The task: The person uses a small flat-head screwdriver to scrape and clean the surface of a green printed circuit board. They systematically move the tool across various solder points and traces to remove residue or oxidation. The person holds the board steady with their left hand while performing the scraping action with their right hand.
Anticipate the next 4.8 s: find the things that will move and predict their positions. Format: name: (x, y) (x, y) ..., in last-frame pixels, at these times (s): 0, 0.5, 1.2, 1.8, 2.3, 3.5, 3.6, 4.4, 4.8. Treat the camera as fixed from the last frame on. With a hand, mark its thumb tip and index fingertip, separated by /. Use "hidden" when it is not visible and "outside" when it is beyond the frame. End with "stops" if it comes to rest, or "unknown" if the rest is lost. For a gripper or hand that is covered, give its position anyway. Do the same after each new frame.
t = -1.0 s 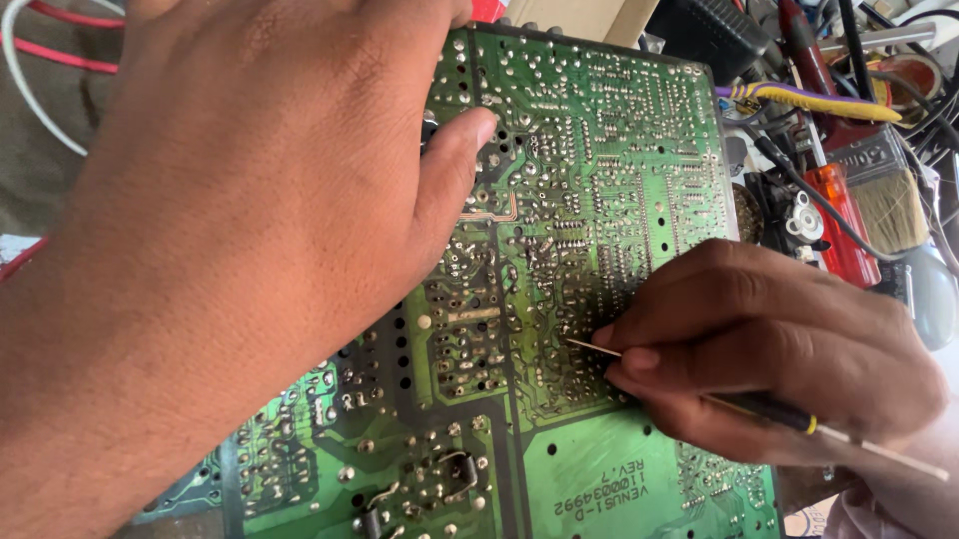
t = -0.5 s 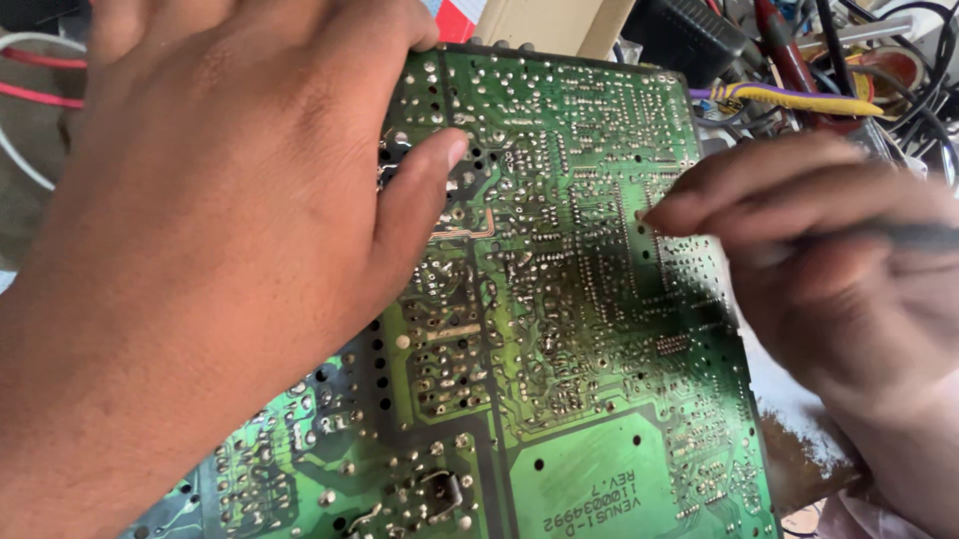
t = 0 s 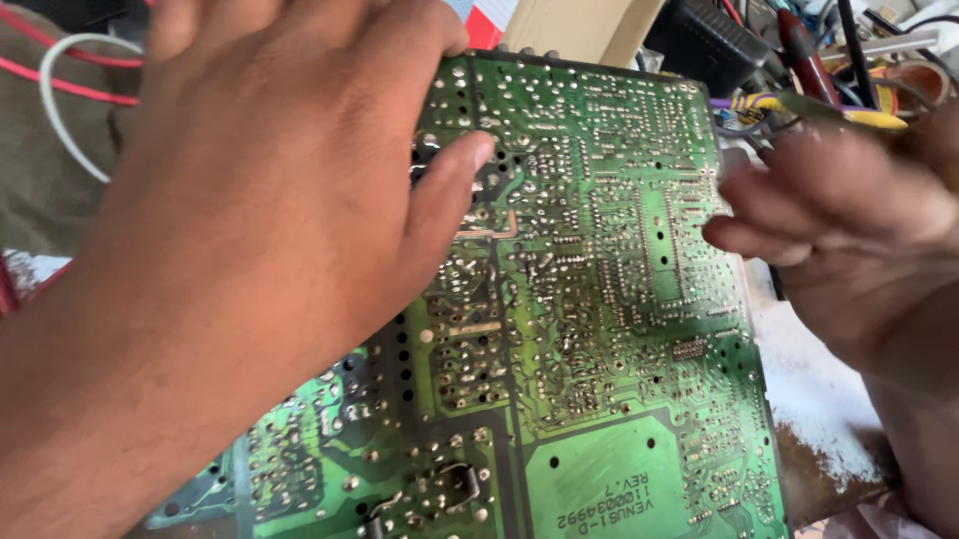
black and yellow flat-tip scraper tool: (847, 123) (774, 358) (785, 380) (712, 419) (714, 429) (713, 423) (759, 426) (695, 439) (684, 443)
right hand: outside/(832, 185) (732, 370)/(689, 344) (700, 381)/(684, 360) (648, 439)/(646, 420) (618, 436)/(632, 419) (643, 434)/(621, 401) (666, 428)/(672, 393) (633, 447)/(647, 413) (611, 436)/(644, 415)

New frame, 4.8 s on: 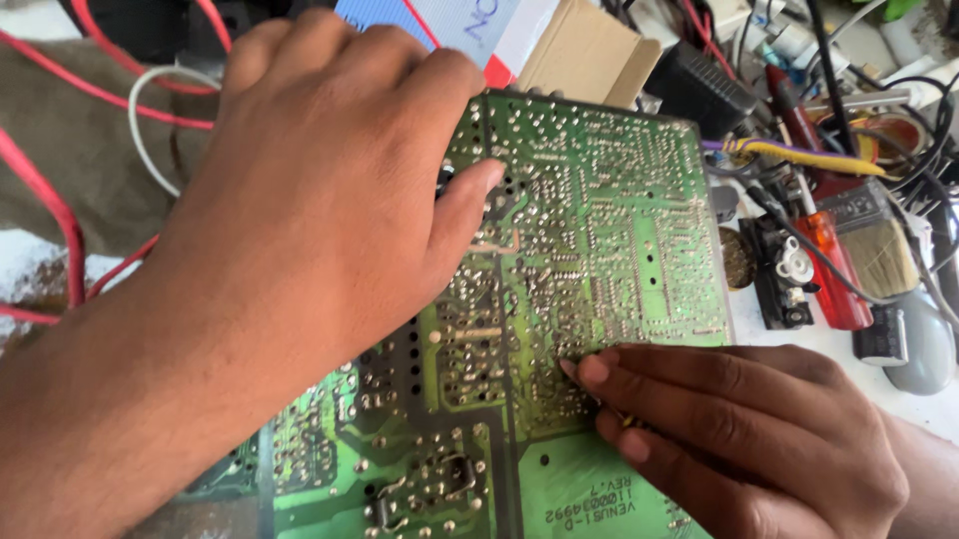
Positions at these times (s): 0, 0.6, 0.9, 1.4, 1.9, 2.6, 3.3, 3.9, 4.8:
black and yellow flat-tip scraper tool: (682, 449) (832, 273) (833, 260) (816, 254) (830, 266) (838, 269) (849, 244) (735, 349) hidden
left hand: (478, 183)/(461, 82) (561, 438)/(551, 396) (600, 421)/(603, 380) (579, 407)/(576, 379) (591, 412)/(591, 378) (663, 310)/(663, 287) (544, 213)/(603, 105) (549, 238)/(531, 124) (538, 226)/(507, 112)
right hand: (616, 441)/(646, 422) (746, 254)/(796, 227) (740, 245)/(781, 224) (740, 248)/(764, 231) (749, 257)/(772, 231) (758, 256)/(783, 230) (789, 284)/(758, 203) (674, 392)/(635, 363) (819, 250)/(812, 237)

